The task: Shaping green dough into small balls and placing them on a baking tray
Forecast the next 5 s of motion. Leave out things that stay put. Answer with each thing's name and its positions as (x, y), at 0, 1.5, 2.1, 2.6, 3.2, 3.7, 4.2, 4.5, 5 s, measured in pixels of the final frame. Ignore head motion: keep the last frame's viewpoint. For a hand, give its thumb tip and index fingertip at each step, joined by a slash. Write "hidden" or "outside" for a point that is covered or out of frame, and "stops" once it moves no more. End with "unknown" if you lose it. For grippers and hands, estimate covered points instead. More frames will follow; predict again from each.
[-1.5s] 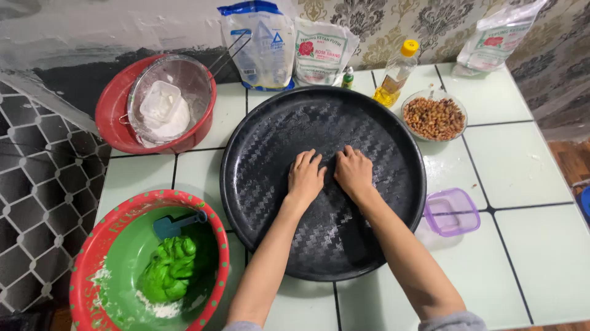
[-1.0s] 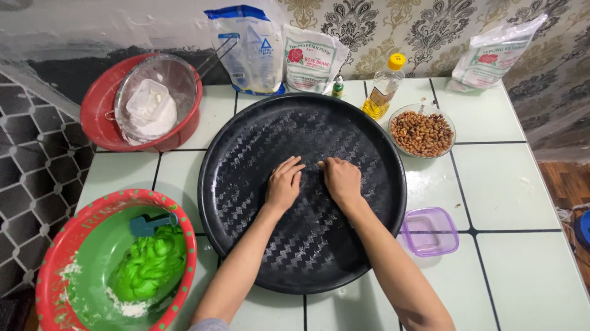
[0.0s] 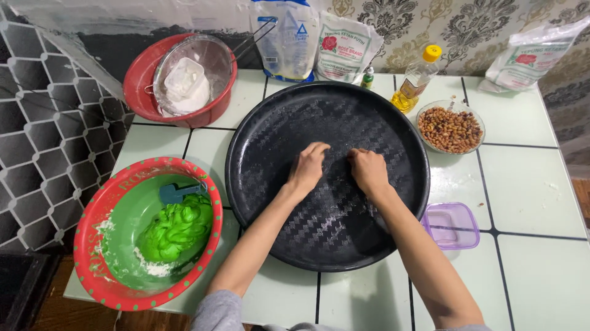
small piece of green dough: hidden hidden hidden hidden hidden (172, 208) (161, 207) (146, 207) (182, 152)
left hand: (320, 155)/(330, 148) (184, 220)/(191, 213) (190, 216)/(192, 212) (178, 230)/(197, 214) (173, 214)/(182, 206) (176, 213)/(181, 199) (156, 200)/(161, 192) (157, 205)/(150, 197) (185, 154)/(175, 131)
right hand: (356, 165)/(352, 158) (213, 237)/(203, 222) (209, 237)/(202, 219) (214, 240)/(207, 220) (188, 229)/(191, 206) (179, 215)/(196, 215) (174, 222)/(185, 204) (177, 213)/(190, 215) (218, 193)/(210, 183)

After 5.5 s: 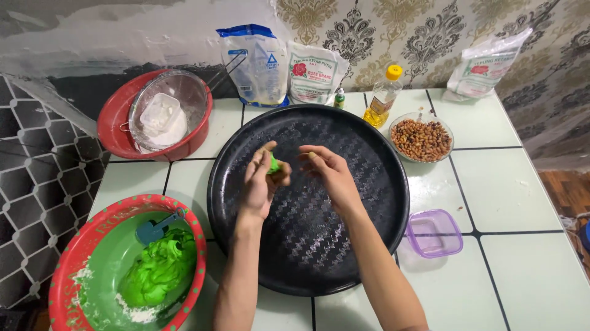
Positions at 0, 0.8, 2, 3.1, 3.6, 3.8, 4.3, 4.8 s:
small piece of green dough: (273, 165) (317, 164) (284, 181) (304, 193) (304, 193) (303, 190) (300, 185) (309, 192)
left hand: (265, 152)/(274, 147) (233, 166)/(254, 135) (292, 170)/(299, 172) (423, 277)/(421, 234) (401, 224)/(396, 214) (318, 186)/(322, 184) (298, 183)/(299, 182) (315, 190)/(314, 180)
right hand: (311, 154)/(299, 148) (314, 161)/(309, 148) (323, 195)/(316, 175) (453, 274)/(425, 238) (433, 233)/(439, 223) (382, 220)/(369, 206) (320, 190)/(314, 177) (315, 198)/(307, 194)

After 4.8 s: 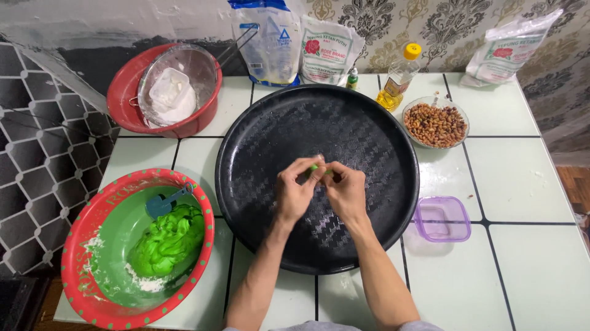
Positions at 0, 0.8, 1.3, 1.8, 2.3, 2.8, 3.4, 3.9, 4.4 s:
small piece of green dough: (318, 169) (317, 155) (319, 142) (303, 141) (307, 151) (334, 155) (320, 152) (290, 145) (321, 149)
left hand: (323, 167)/(324, 157) (315, 156)/(313, 149) (304, 140)/(318, 139) (293, 142)/(296, 135) (300, 148)/(308, 159) (341, 171)/(332, 138) (309, 151)/(314, 145) (289, 144)/(301, 140) (313, 149)/(316, 127)
right hand: (323, 176)/(315, 172) (332, 157)/(322, 143) (332, 152)/(332, 127) (337, 154)/(330, 128) (319, 157)/(310, 143) (332, 153)/(336, 142) (333, 151)/(335, 145) (338, 153)/(334, 131) (320, 154)/(316, 143)

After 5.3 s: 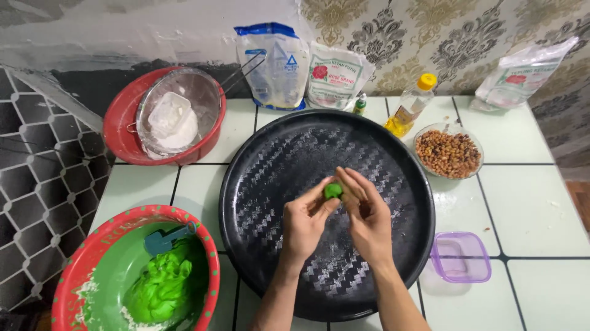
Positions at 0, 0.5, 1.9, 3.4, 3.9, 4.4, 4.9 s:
small piece of green dough: (333, 190) (340, 203) (333, 213) (330, 198) (305, 192) (343, 206) (334, 188)
left hand: (339, 199)/(332, 179) (335, 202)/(341, 188) (350, 219)/(354, 206) (309, 191)/(328, 184) (300, 189)/(317, 191) (350, 212)/(358, 190) (348, 202)/(342, 173)
right hand: (343, 202)/(343, 169) (339, 208)/(342, 176) (330, 214)/(338, 175) (347, 203)/(350, 168) (356, 202)/(349, 176) (338, 209)/(347, 174) (345, 210)/(359, 163)

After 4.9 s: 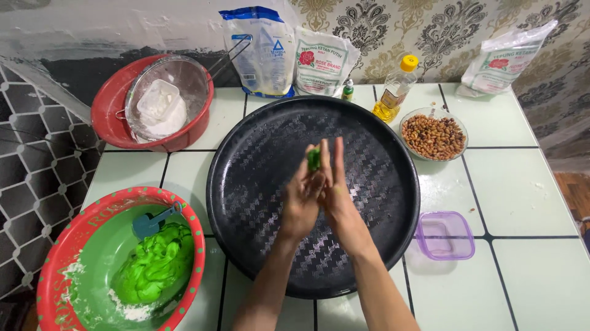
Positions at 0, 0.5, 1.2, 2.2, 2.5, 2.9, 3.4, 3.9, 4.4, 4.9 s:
small piece of green dough: (313, 160) (319, 173) (321, 173) (325, 182) (318, 184) (319, 161) (321, 175) (319, 181) (286, 161) (321, 183)
left hand: (328, 175)/(323, 149) (307, 182)/(307, 143) (306, 167)/(318, 162) (313, 177)/(317, 187) (321, 187)/(322, 177) (318, 166)/(331, 158) (310, 188)/(322, 155) (307, 173)/(314, 169) (292, 168)/(292, 155) (334, 183)/(336, 159)
right hand: (322, 177)/(338, 135) (317, 182)/(316, 150) (328, 176)/(333, 150) (327, 193)/(334, 147) (325, 197)/(325, 147) (325, 182)/(335, 139) (325, 182)/(334, 146) (326, 186)/(331, 153) (371, 182)/(329, 147) (324, 190)/(331, 146)

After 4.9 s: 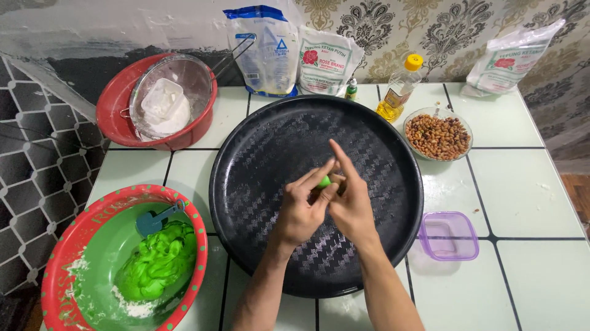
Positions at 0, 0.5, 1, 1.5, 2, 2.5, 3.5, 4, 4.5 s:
small piece of green dough: (324, 182) (318, 169) (325, 178) (326, 175) (293, 168) (316, 179) (334, 170) (317, 172) (299, 167)
left hand: (337, 182)/(339, 158) (316, 183)/(328, 190) (297, 188)/(330, 155) (306, 170)/(319, 164) (288, 167)/(303, 160) (311, 174)/(320, 168) (310, 180)/(296, 139) (302, 168)/(323, 165) (298, 168)/(315, 173)
right hand: (326, 190)/(333, 145) (325, 187)/(348, 141) (323, 182)/(330, 144) (339, 177)/(346, 143) (336, 178)/(332, 143) (321, 191)/(325, 148) (327, 177)/(338, 138) (330, 177)/(337, 138) (339, 172)/(330, 147)

